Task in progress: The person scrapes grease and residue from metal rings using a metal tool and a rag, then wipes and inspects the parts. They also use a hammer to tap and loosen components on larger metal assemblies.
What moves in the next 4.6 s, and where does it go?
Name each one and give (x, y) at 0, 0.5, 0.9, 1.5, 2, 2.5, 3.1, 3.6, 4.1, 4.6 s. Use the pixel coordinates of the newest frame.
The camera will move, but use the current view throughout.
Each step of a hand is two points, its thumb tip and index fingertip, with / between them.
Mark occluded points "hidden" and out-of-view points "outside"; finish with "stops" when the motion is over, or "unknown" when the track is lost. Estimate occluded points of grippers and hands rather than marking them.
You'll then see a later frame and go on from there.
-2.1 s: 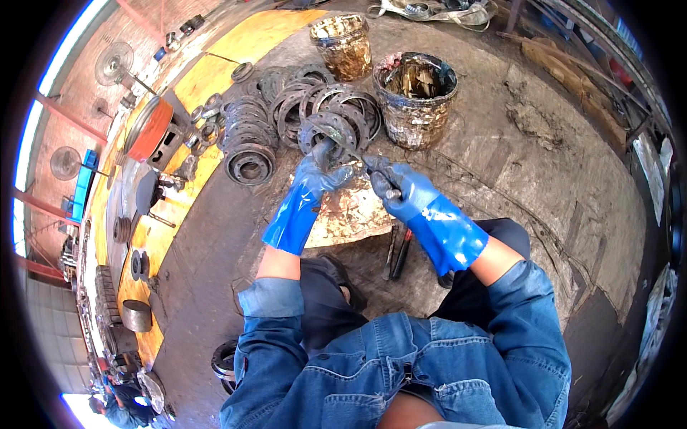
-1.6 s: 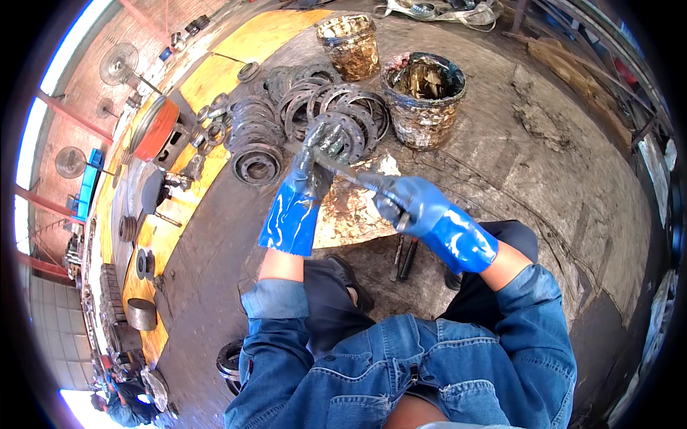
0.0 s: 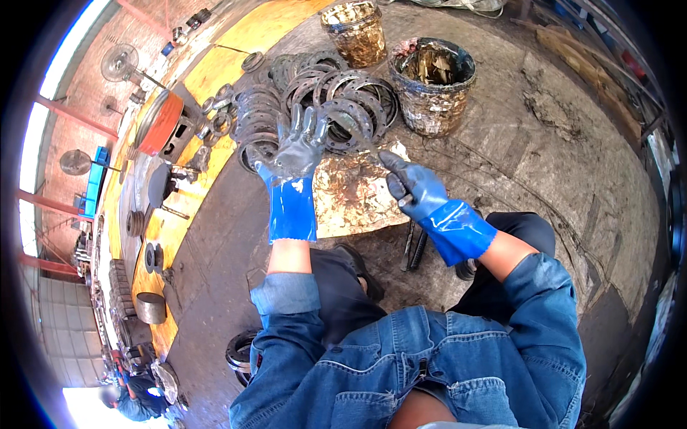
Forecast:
flat metal scraper blade: (365, 145) (323, 172) (371, 127) (470, 85) (488, 97) (413, 181) (394, 186) (385, 206) stops
left hand: (246, 149)/(281, 114) (263, 132)/(314, 106) (306, 121)/(351, 112) (345, 184)/(341, 184) (349, 176)/(342, 175) (315, 178)/(309, 175) (318, 182)/(314, 183) (318, 180)/(311, 175) (307, 197)/(301, 190) (320, 173)/(321, 164)
right hand: (396, 188)/(380, 160) (382, 209)/(371, 182) (407, 172)/(384, 134) (491, 87)/(490, 90) (515, 97)/(511, 100) (425, 182)/(423, 187) (393, 205)/(398, 203) (409, 242)/(415, 235) (434, 332)/(435, 326) (438, 313)/(440, 314)

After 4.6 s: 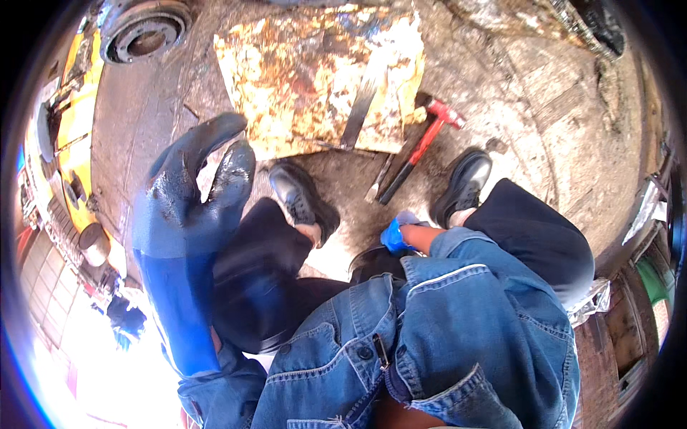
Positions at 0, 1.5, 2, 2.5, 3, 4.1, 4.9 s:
dark-rimmed greasy bucket: (547, 21) outside outside hidden hidden hidden hidden
left hand: (230, 155)/(229, 121) (219, 144)/(198, 103) (280, 100)/(269, 54) (228, 146)/(220, 102) (236, 110)/(232, 87) outside (122, 129)/(114, 114)
right hand: (399, 250)/(399, 246) (575, 19)/(552, 11) (566, 13)/(562, 8) unknown

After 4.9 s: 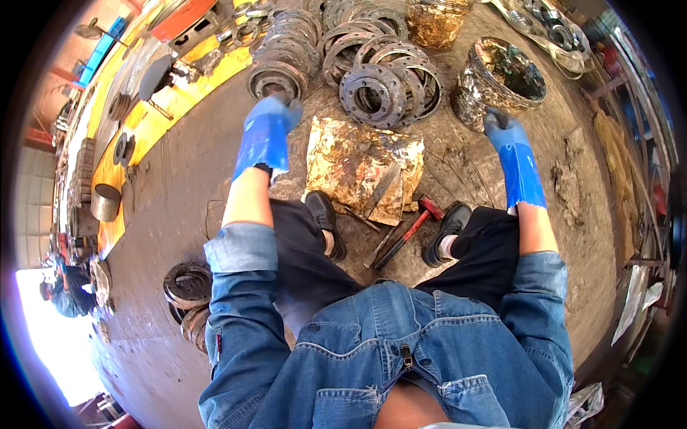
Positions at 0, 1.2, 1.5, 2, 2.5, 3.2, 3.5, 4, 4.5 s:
wide metal flange with bolt holes: (371, 97) (371, 97) (371, 97) (371, 97) (371, 97) (368, 93) (371, 94) (386, 111) (372, 132)
left hand: (298, 105)/(287, 100) (338, 107)/(329, 102) (339, 110)/(327, 104) (328, 115)/(316, 106) (350, 84)/(342, 77) (338, 115)/(335, 112) (337, 113)/(334, 112) (381, 101)/(383, 78) (383, 129)/(382, 120)
right hand: (489, 119)/(485, 111) (461, 144)/(461, 140) (454, 130)/(457, 129) (450, 152)/(453, 148) (409, 132)/(414, 126) (368, 83)/(358, 83) (373, 77)/(361, 77) (394, 111)/(380, 110) (374, 127)/(364, 128)

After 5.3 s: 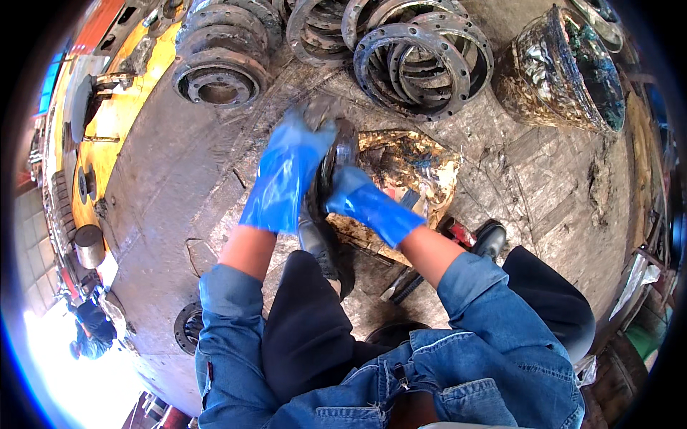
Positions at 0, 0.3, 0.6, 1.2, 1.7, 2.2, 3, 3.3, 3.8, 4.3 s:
red hammer with black grip: (412, 283) (412, 283) (412, 283) (412, 283) (412, 283) (446, 268) (408, 236) (457, 232) (428, 238) (424, 159)
wide metal flange with bolt holes: (331, 166) (324, 160) (319, 157) (320, 160) (312, 164) (323, 159) (326, 157) (324, 160) (324, 162) (339, 179)
left hand: (331, 120)/(302, 103) (329, 155)/(301, 134) (331, 153)/(299, 132) (336, 160)/(310, 135) (294, 141)/(277, 127) (333, 117)/(301, 114) (326, 119)/(302, 112) (325, 122)/(304, 112) (323, 127)/(300, 113) (388, 161)/(376, 131)
right hand: (333, 204)/(332, 191) (342, 145)/(326, 146) (330, 127)/(314, 126) (330, 131)/(311, 147) (408, 204)/(411, 214) (431, 253)/(431, 259) (371, 189)/(367, 193) (432, 163)/(422, 165) (391, 195)/(393, 204) (427, 121)/(433, 116)

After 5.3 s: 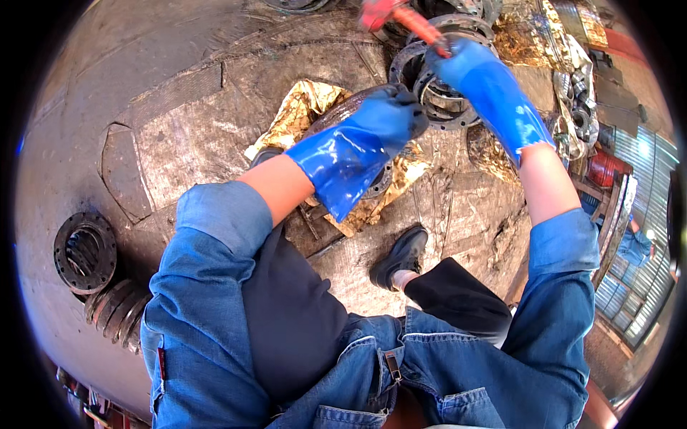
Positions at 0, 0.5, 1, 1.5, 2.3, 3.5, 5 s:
red hammer with black grip: (432, 38) (426, 210) (402, 205) stops
wide metal flange with bolt holes: (343, 116) hidden hidden hidden hidden (346, 96) (353, 124)
small dark metal inner ring: (376, 180) (376, 180) (380, 167) (390, 149) (482, 214) hidden hidden
left hand: (413, 117)/(417, 120) (398, 99)/(412, 69) (401, 96)/(411, 65) (396, 94)/(403, 65) (393, 84)/(395, 62) (392, 75)/(369, 41) (361, 135)/(357, 91)
right hand: (434, 64)/(446, 64) (424, 193)/(425, 196) (347, 200)/(344, 189) (356, 191)/(360, 180) (445, 153)/(448, 135) (384, 208)/(381, 204) (396, 149)/(400, 148)

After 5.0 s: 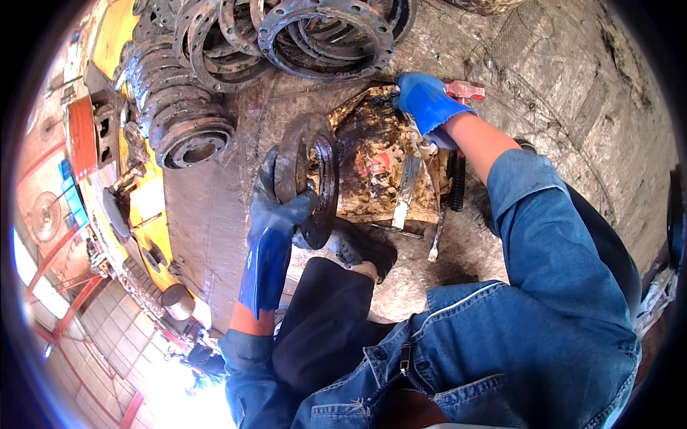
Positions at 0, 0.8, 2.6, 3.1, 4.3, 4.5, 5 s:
red hammer with black grip: (459, 156) (459, 156) (459, 156) (459, 156) (460, 139) (459, 135) (478, 137)
wide metal flange with bolt holes: (307, 180) (369, 101) (363, 78) stops
steel chisel: (438, 234) (438, 234) (441, 230) (389, 276) (320, 80) (330, 77) (352, 75)
left hand: (310, 189)/(284, 159) (333, 106)/(357, 75) (361, 317)/(351, 300) (410, 284)/(399, 232) (331, 74)/(336, 60) (338, 72)/(348, 64) (363, 76)/(368, 71)
right hand: (405, 103)/(411, 95) (406, 86)/(416, 75) (436, 203)/(442, 205) (450, 228)/(466, 210) (456, 155)/(466, 151) (456, 144)/(464, 143) (468, 130)/(476, 136)

